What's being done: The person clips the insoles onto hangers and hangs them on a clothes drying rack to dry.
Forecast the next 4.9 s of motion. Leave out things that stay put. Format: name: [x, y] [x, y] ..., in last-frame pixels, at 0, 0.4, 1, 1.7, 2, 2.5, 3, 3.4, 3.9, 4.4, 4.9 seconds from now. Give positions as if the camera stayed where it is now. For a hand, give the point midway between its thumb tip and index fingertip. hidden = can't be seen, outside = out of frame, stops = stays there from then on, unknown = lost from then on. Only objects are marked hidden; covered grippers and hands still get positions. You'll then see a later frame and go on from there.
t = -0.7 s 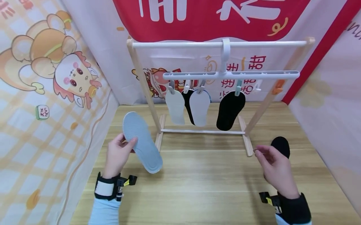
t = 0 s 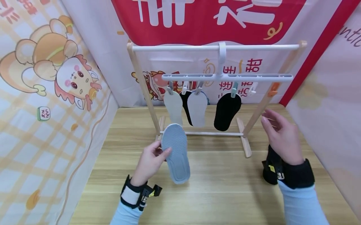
gray-blue insole: [177, 154] [201, 160] [235, 149] [254, 140] [263, 139] [268, 136] [263, 127] stops
black insole: [272, 162] [272, 162] [272, 162] [272, 162] [272, 162] [272, 162] [272, 162] [272, 162] [272, 162] [289, 161] [316, 156]
left hand: [169, 146] [192, 149] [216, 131] [227, 120] [228, 119] [231, 120] [225, 124] [210, 144] [179, 170] [177, 170] [180, 169]
right hand: [260, 113] [252, 90] [247, 83] [246, 86] [248, 86] [244, 92] [250, 110] [275, 147] [283, 157] [276, 151] [280, 159]

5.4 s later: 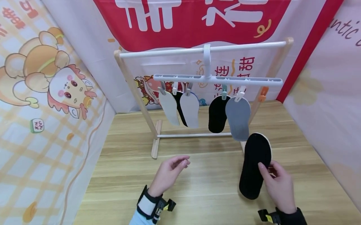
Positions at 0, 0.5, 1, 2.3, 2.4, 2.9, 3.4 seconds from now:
black insole: [255, 166] [283, 166] [318, 159] hidden hidden [328, 149] [270, 173]
left hand: [185, 159] [231, 122] [266, 85] [273, 94] [274, 95] [260, 108] [244, 120]
right hand: [258, 162] [258, 162] [262, 158] [269, 137] [269, 136] [262, 137] [248, 147]

